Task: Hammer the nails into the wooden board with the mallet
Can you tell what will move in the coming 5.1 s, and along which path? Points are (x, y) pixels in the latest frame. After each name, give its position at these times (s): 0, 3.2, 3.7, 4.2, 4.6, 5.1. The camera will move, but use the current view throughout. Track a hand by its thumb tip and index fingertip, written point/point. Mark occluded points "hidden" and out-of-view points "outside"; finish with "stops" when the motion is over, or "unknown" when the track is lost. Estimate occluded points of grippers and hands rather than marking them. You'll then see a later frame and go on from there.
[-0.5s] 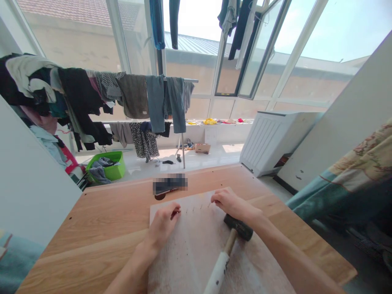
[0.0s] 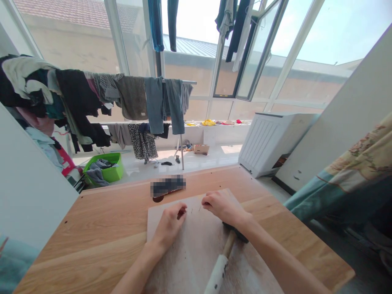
black-headed mallet with white grip: (228, 245) (228, 245) (242, 244) (255, 243) (254, 246) (252, 238)
pale wooden board: (205, 249) hidden (198, 252) stops
thin steel nail: hidden (198, 231) (207, 235) (215, 214) (217, 208) (218, 208)

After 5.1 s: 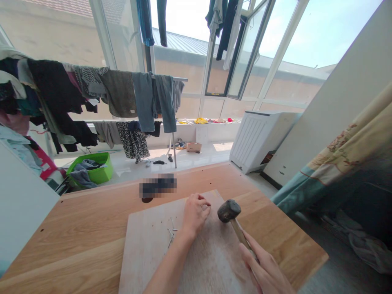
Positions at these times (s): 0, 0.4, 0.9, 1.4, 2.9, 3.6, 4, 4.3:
black-headed mallet with white grip: (239, 234) (229, 224) (238, 238) (243, 237) hidden (231, 241) (231, 241) (228, 237)
left hand: (208, 208)/(212, 208) (208, 208)/(212, 208) (194, 225)/(197, 222) (201, 224)/(209, 223) (190, 218)/(194, 215) (191, 211)/(195, 210) (192, 211)/(195, 212) (192, 212)/(196, 207)
right hand: (241, 251)/(237, 235) (230, 230)/(228, 215) (241, 244)/(237, 230) (243, 242)/(235, 233) unknown

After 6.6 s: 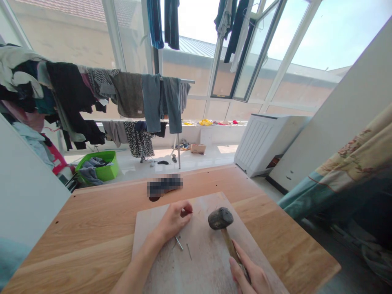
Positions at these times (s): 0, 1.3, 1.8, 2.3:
thin steel nail: hidden (185, 230) (183, 213) (183, 214)
left hand: (189, 215)/(191, 215) (179, 232)/(185, 230) (182, 214)/(186, 214) (182, 216)/(187, 216)

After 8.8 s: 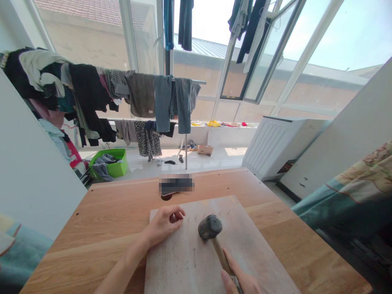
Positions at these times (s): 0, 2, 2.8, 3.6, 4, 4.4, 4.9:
black-headed mallet with white grip: hidden (200, 244) hidden (231, 254) stops
pale wooden board: (207, 251) (207, 251) (209, 256) (280, 245) (253, 247) (214, 251) (214, 251)
thin steel nail: hidden hidden (229, 212) (229, 212) (229, 212) (224, 208) (218, 204)
thin steel nail: (195, 257) (171, 222) (178, 220) (178, 220) (178, 220) (178, 220) (187, 212)
left hand: (179, 221)/(184, 218) (171, 224)/(174, 220) (150, 267)/(156, 248) (257, 293)/(256, 258) (224, 284)/(224, 258) (173, 229)/(174, 217) (185, 213)/(189, 211)

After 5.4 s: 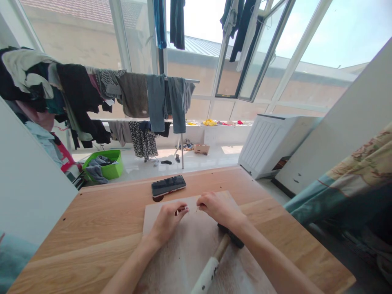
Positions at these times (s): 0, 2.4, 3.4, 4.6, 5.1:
black-headed mallet with white grip: (220, 250) (220, 250) (249, 247) (253, 239) (252, 230)
left hand: (187, 211)/(190, 210) (144, 276)/(151, 269) (219, 211)/(224, 210) (219, 211)/(225, 201) (218, 213)/(224, 198)

